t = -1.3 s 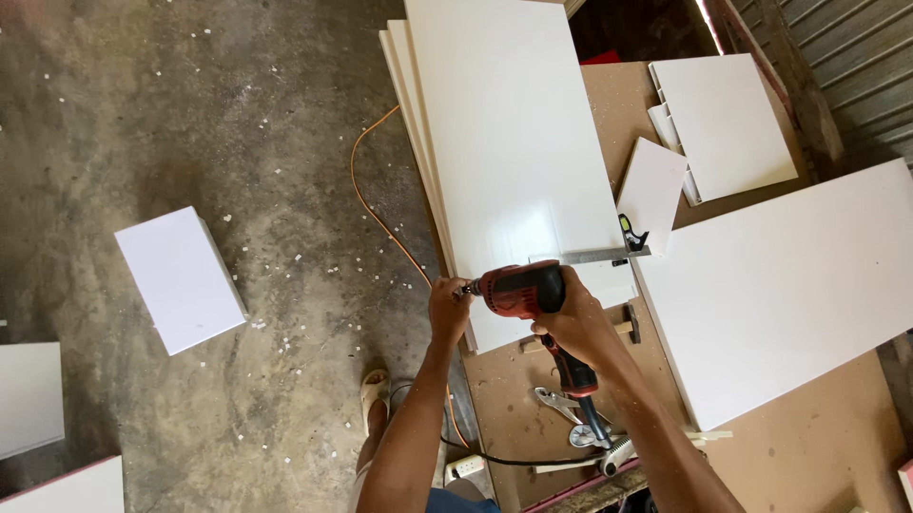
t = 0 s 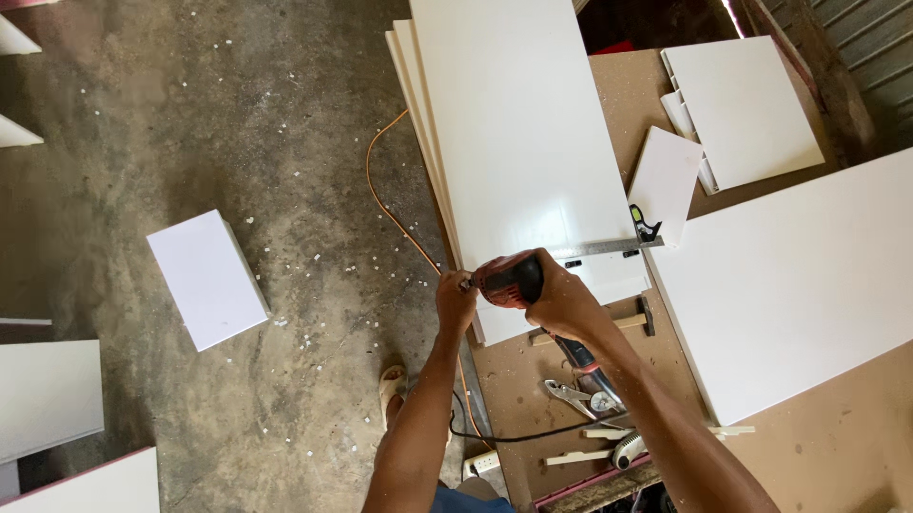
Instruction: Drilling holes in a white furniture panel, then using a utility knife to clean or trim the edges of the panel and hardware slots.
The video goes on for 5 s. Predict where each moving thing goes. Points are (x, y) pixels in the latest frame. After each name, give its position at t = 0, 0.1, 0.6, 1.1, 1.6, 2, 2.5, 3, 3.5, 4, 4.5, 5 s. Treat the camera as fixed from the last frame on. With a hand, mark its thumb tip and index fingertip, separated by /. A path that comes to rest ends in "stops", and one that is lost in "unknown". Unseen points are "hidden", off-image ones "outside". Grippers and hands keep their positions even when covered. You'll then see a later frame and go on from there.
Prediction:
right hand: (532, 330)/(521, 274) (532, 330)/(520, 276) (528, 316)/(519, 266) (533, 320)/(520, 263) (538, 320)/(523, 266) (536, 320)/(521, 265) (538, 319)/(522, 266) (539, 319)/(522, 268) (535, 319)/(519, 266) (533, 316)/(516, 266) (533, 309)/(515, 257) (550, 325)/(545, 242)

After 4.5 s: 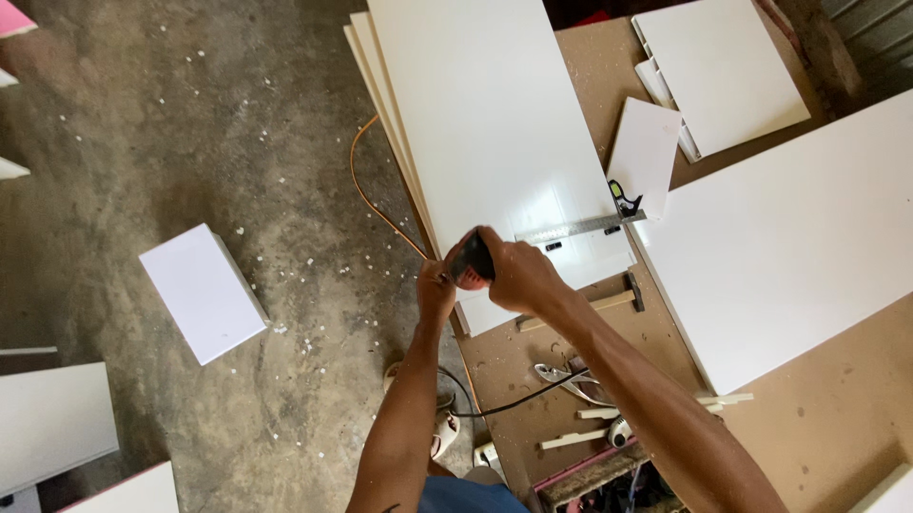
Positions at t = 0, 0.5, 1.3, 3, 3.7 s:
red and black corded drill: (476, 262) (489, 260) (604, 368) (597, 373) (597, 373)
left hand: (456, 270)/(457, 277) (456, 268)/(455, 274) (461, 277)/(465, 265) (465, 293)/(451, 268) (545, 490)/(548, 455)
right hand: (500, 294)/(480, 243) (513, 309)/(503, 226) (603, 392)/(596, 374) outside outside

